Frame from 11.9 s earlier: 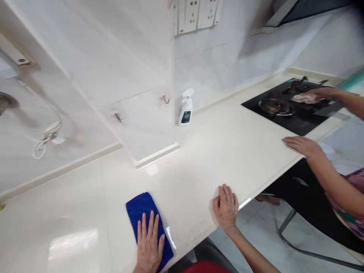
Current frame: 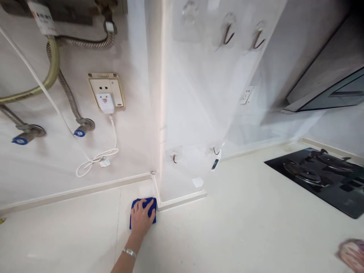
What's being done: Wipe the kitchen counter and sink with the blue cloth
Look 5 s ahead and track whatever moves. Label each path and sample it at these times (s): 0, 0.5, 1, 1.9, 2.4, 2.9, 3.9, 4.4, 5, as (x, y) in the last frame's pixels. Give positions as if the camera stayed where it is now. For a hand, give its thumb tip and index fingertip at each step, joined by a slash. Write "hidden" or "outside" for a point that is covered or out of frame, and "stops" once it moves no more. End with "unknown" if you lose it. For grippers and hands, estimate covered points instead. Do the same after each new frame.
blue cloth: (143, 212) (174, 265) (179, 249) (187, 225) outside outside outside (275, 263) (171, 248)
left hand: (151, 209)/(153, 200) (185, 266)/(185, 246) unknown

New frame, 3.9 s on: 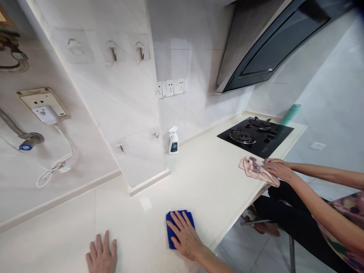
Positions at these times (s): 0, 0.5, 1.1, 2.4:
blue cloth: (180, 228) (215, 205) (140, 221) (171, 195)
left hand: (112, 241)/(106, 233) (114, 243)/(106, 234) (114, 242)/(107, 233) outside
right hand: (175, 237)/(168, 221) (205, 204)/(205, 194) (131, 231)/(129, 216) (163, 196)/(166, 186)

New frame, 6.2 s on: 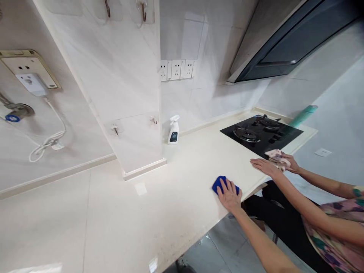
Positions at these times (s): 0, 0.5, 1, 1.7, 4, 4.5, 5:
blue cloth: (226, 188) (167, 176) (119, 252) (175, 199) outside outside outside
right hand: (219, 189)/(221, 181) (160, 177)/(163, 168) outside/(102, 253) (170, 206)/(169, 191) unknown

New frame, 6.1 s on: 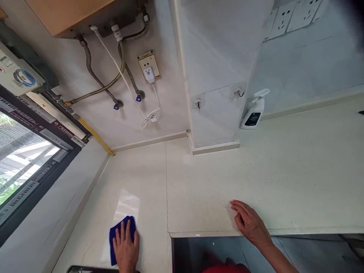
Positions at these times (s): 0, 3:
blue cloth: (123, 240) (162, 174)
left hand: (135, 232)/(129, 222) (168, 177)/(167, 168)

